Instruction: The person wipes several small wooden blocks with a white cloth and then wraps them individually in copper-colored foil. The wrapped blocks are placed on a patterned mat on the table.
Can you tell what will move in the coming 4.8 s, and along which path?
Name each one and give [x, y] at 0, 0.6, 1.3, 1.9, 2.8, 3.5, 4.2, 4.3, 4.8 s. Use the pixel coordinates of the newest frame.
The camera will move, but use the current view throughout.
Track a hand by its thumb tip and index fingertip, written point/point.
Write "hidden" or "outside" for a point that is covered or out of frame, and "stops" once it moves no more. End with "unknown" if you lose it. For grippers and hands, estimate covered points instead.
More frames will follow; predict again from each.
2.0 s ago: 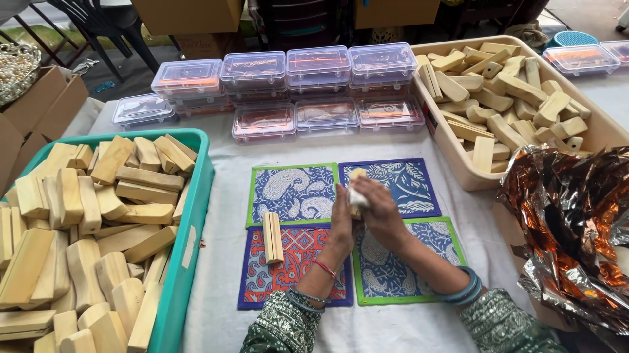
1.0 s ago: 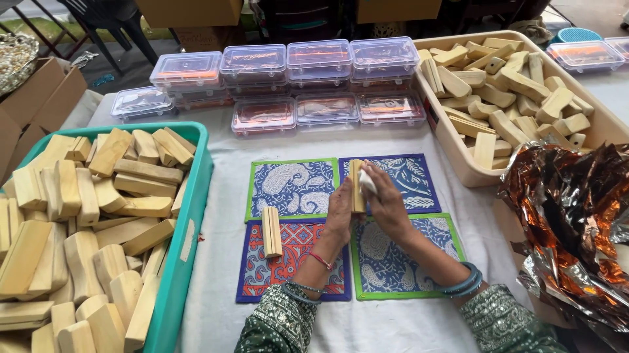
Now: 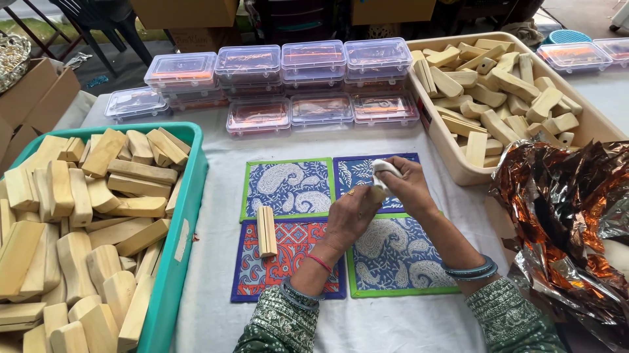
small grooved wooden block: [376, 195] [348, 179] [355, 172] [352, 169] [382, 184] [380, 198] [353, 190] [356, 191] [329, 183]
white cloth: [384, 173] [374, 174] [397, 162] [351, 190] [398, 159] [392, 168] [354, 190] [357, 187] [338, 202]
left hand: [381, 204]/[371, 192] [339, 178]/[331, 171] [350, 180]/[345, 177] [336, 182]/[342, 173] [375, 199]/[376, 182] [378, 190]/[380, 182] [346, 178]/[360, 175] [350, 178]/[364, 178] [318, 180]/[326, 169]
right hand: [378, 172]/[374, 168] [366, 180]/[363, 178] [390, 164]/[388, 156] [358, 201]/[346, 181] [406, 150]/[396, 159] [389, 168]/[388, 176] [354, 191]/[349, 180] [358, 188]/[353, 176] [338, 206]/[338, 183]

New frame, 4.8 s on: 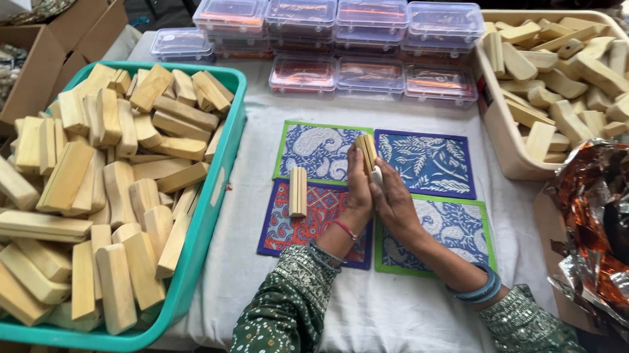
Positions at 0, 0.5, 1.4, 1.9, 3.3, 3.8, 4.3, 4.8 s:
small grooved wooden block: [367, 157] [395, 167] [320, 181] [324, 181] [318, 190] stops
white cloth: [376, 177] [432, 159] [424, 158] [404, 168] [499, 218] stops
copper and silver foil sheet: hidden hidden hidden hidden outside outside outside [442, 177]
left hand: [356, 152]/[365, 142] [376, 154]/[376, 150] [330, 196]/[314, 199] [333, 191]/[326, 162] [440, 210]/[439, 185] [438, 211]/[437, 187] [436, 210]/[436, 186] [407, 168]/[409, 163]
right hand: [375, 182]/[379, 158] [411, 156]/[412, 164] [409, 150]/[410, 163] [387, 173]/[399, 161] outside outside outside [429, 215]/[422, 207]

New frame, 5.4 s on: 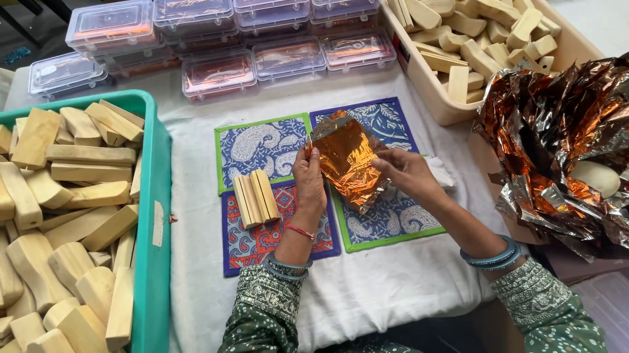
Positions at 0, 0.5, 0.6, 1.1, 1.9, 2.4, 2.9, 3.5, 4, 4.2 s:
copper and silver foil sheet: [349, 160] [348, 159] [347, 173] [349, 159] [340, 187] [348, 188] [347, 191] [355, 183] stops
left hand: [316, 150]/[318, 143] [291, 143]/[291, 124] [292, 141]/[295, 126] [364, 166]/[364, 163] [362, 202]/[348, 147] [327, 162]/[313, 135] [374, 190]/[354, 153] [379, 200]/[358, 155] [369, 180]/[353, 150] [373, 183]/[353, 149]
right hand: [374, 163]/[377, 156] [376, 168]/[374, 169] [370, 186]/[366, 178] [373, 190]/[365, 174] [332, 170]/[327, 144] [356, 181]/[368, 148] [386, 200]/[378, 173] [360, 158]/[349, 144] [360, 150]/[362, 136] [360, 151]/[367, 140]

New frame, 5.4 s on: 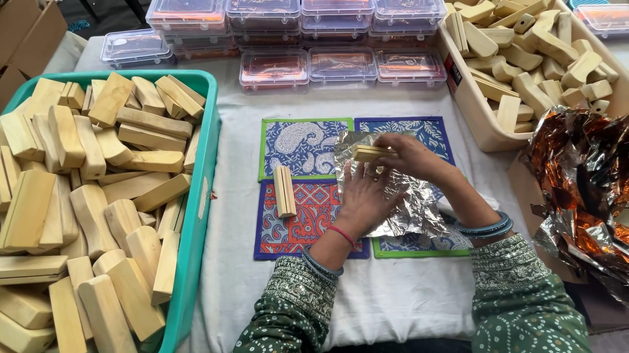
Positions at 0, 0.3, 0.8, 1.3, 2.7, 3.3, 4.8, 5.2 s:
left hand: [407, 192]/[390, 159] [407, 192]/[391, 160] [398, 191]/[379, 188] [394, 191]/[380, 183] [372, 173]/[382, 136] [354, 158]/[358, 128] [372, 178]/[367, 177] [370, 175]/[366, 184]
right hand: [375, 163]/[377, 151] [380, 160]/[378, 145] [378, 161]/[377, 146] [378, 145]/[379, 135] [393, 165]/[395, 161] [394, 167]/[394, 162] [400, 172]/[406, 167] [392, 162]/[394, 154]

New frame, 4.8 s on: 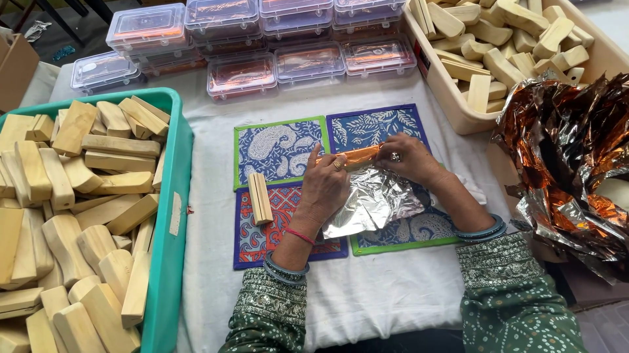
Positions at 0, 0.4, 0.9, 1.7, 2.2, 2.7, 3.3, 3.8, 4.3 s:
copper and silver foil sheet: [367, 186] [359, 184] [360, 188] [362, 186] [359, 187] [357, 181] [357, 185] [367, 181] [361, 173]
left hand: [348, 176]/[343, 175] [346, 174]/[343, 183] [344, 167]/[338, 153] [345, 171]/[342, 155] [343, 177]/[331, 141] [342, 178]/[335, 149] [341, 177]/[338, 155] [359, 182]/[354, 165] [385, 211]/[378, 185]
right hand: [377, 166]/[382, 161] [367, 157]/[368, 149] [369, 163]/[368, 149] [365, 166]/[364, 152] [365, 169]/[361, 153] [366, 170]/[360, 153] [365, 180]/[358, 160] [367, 165]/[367, 154] [365, 163]/[366, 153]

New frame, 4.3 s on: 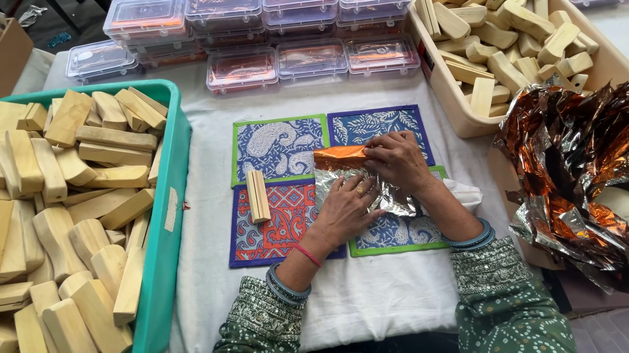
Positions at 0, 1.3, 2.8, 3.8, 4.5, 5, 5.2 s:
copper and silver foil sheet: [362, 174] [356, 176] [351, 175] [346, 186] [342, 193] [322, 243] [312, 244]
left hand: [385, 212]/[378, 187] [388, 227]/[382, 199] [389, 231]/[382, 199] [329, 174]/[328, 166] [322, 171]/[321, 161] [253, 148]/[251, 142] [274, 176]/[241, 169]
right hand: [366, 163]/[367, 153] [366, 165]/[362, 155] [363, 176]/[364, 163] [358, 187]/[353, 185] [359, 201]/[352, 185] [340, 247]/[327, 232] [330, 244]/[320, 231]

